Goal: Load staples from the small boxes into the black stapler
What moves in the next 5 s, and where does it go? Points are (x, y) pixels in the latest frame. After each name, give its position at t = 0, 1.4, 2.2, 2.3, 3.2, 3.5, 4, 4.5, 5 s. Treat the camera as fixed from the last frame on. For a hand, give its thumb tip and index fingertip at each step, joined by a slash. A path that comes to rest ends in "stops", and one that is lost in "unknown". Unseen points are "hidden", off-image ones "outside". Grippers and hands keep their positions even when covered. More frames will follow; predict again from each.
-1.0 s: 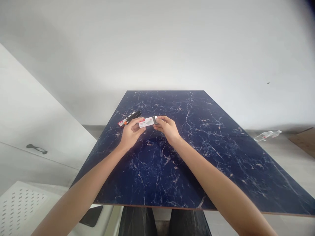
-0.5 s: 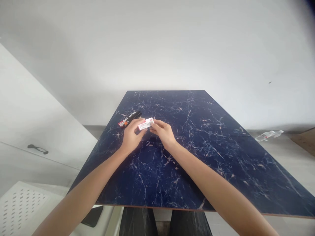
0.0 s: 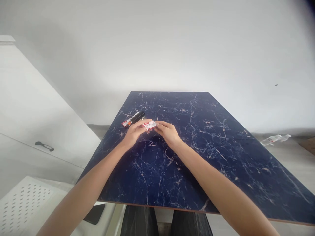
small red and white staple box: (150, 125) (137, 131) (137, 131) (137, 131) (150, 150) (155, 153) (155, 153) (157, 156) (163, 156)
black stapler with orange button: (136, 118) (136, 118) (136, 118) (136, 118) (162, 135) (172, 141) (172, 141) (174, 141) (186, 147)
long red and white stapler carton: (127, 121) (127, 121) (127, 121) (127, 121) (164, 129) (175, 133) stops
left hand: (147, 127)/(151, 121) (176, 155)/(183, 145) (177, 156)/(183, 146) (178, 157)/(184, 147) (161, 141)/(165, 132) (161, 137)/(163, 128) (159, 137)/(162, 130) (152, 163)/(152, 155) (159, 162)/(157, 154)
right hand: (156, 124)/(154, 123) (176, 167)/(173, 138) (173, 163)/(172, 137) (173, 162)/(171, 137) (176, 147)/(174, 134) (179, 146)/(180, 144) (190, 144)/(186, 140) (193, 141)/(194, 144) (185, 152)/(183, 154)

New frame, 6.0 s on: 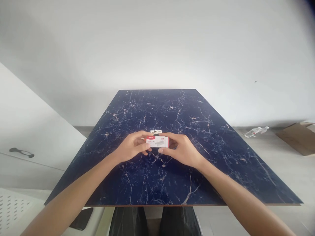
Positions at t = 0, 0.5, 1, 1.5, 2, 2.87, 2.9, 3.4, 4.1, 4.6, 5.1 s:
small red and white staple box: (157, 142) (151, 137) (152, 136) (151, 135) (156, 139) (160, 158) stops
black stapler with orange button: (157, 149) (157, 149) (157, 149) (157, 149) (157, 149) (157, 139) (157, 139) (149, 139) (157, 139) stops
strip of metal staples: hidden hidden (171, 132) (178, 133) (178, 132) (177, 130) (175, 129) (175, 132) (175, 137) hidden hidden
left hand: (150, 143)/(154, 136) (146, 139)/(148, 134) (148, 140)/(149, 134) (148, 138)/(148, 133) (152, 145)/(152, 136) (151, 146)/(152, 144) (150, 143)/(151, 143) (165, 148)/(165, 156) (146, 139)/(147, 142) (148, 143)/(151, 137) (148, 146)/(150, 134)
right hand: (160, 150)/(157, 136) (168, 139)/(163, 137) (174, 133)/(170, 134) (180, 137)/(176, 127) (166, 135)/(164, 136) (180, 129)/(178, 126) (179, 130)/(177, 127) (165, 147)/(153, 137) (177, 136)/(177, 136) (172, 139)/(171, 139) (179, 137)/(178, 138)

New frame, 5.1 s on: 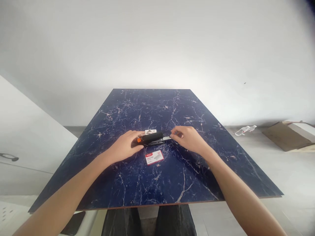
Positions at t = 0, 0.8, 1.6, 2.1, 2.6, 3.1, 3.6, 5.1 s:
small red and white staple box: (154, 157) (154, 157) (144, 153) (144, 150) (148, 149) (148, 150) (149, 158) hidden
black stapler with orange button: (151, 138) (161, 141) (159, 142) (158, 143) (156, 142) (157, 143) (157, 144) (220, 132)
long red and white stapler carton: (148, 132) (148, 132) (145, 135) (147, 134) (145, 133) (147, 133) (149, 144) (210, 132)
left hand: (142, 145)/(144, 134) (155, 152)/(157, 141) (140, 161)/(146, 135) (144, 159)/(148, 141) (150, 160)/(153, 139) (145, 138)/(150, 131) (148, 157)/(150, 131) (172, 134)/(173, 125)
right hand: (173, 136)/(172, 137) (169, 139)/(172, 141) (143, 159)/(145, 151) (157, 140)/(161, 126) (155, 144)/(157, 127) (158, 138)/(157, 129) (157, 139)/(156, 130) (183, 122)/(183, 112)

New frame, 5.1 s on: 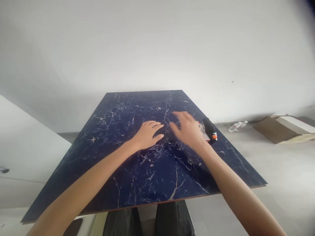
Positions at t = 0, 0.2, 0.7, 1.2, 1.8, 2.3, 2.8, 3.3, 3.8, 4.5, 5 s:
small red and white staple box: hidden (199, 137) (199, 137) (199, 137) (199, 137) (199, 137) (192, 136) (186, 136) (134, 135) hidden hidden
black stapler with orange button: (210, 130) (210, 130) (210, 130) (210, 130) (210, 130) (210, 130) (210, 130) (195, 127) (141, 123) (119, 125) (116, 124)
long red and white stapler carton: (203, 130) (203, 130) (203, 130) (203, 130) (203, 130) (203, 130) (203, 130) (186, 129) (135, 126) (112, 124) (110, 123)
left hand: (163, 135)/(165, 126) (141, 145)/(144, 135) (141, 147)/(143, 136) (142, 147)/(143, 136) (141, 147)/(144, 137) (142, 147)/(144, 137) (137, 142)/(139, 133) (123, 136)/(127, 130) (123, 137)/(126, 129) (115, 135)/(116, 127) (115, 132)/(113, 125)
right hand: (172, 123)/(172, 113) (142, 142)/(138, 133) (144, 147)/(141, 137) (144, 147)/(141, 137) unknown

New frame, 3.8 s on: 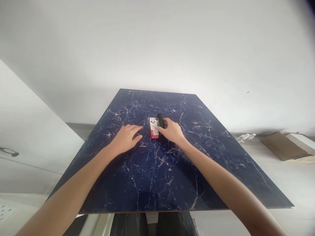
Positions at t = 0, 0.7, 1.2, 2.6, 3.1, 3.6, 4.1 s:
black stapler with orange button: (160, 123) (137, 122) (134, 121) stops
long red and white stapler carton: (154, 126) (130, 121) (129, 119) (129, 116) (130, 115) (125, 119) (125, 119)
left hand: (142, 135)/(143, 128) (131, 132)/(132, 124) (132, 129)/(129, 122) (126, 127)/(126, 120) (126, 126)/(127, 118) (124, 128)/(125, 122) (125, 128)/(125, 123)
right hand: (157, 127)/(162, 121) (141, 127)/(141, 120) (147, 122)/(144, 117) (145, 121)/(141, 118) (150, 121)/(145, 120) (155, 120)/(154, 121) (141, 124)/(139, 122)

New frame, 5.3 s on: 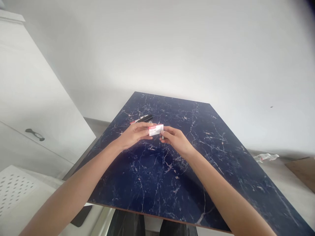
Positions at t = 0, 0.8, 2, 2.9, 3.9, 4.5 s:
small red and white staple box: (156, 130) (161, 135) (163, 134) (164, 134) (161, 138) (160, 137)
strip of metal staples: (161, 138) (179, 134) hidden (179, 137) (173, 139) hidden
left hand: (151, 132)/(154, 126) (160, 136)/(157, 133) (159, 136)/(156, 132) (160, 135)/(157, 132) (157, 135)/(157, 133) (157, 134)/(157, 133)
right hand: (161, 131)/(157, 128) (182, 131)/(181, 132) (175, 138)/(171, 130) (182, 133)/(180, 135) (178, 142)/(171, 144) (171, 143)/(168, 143)

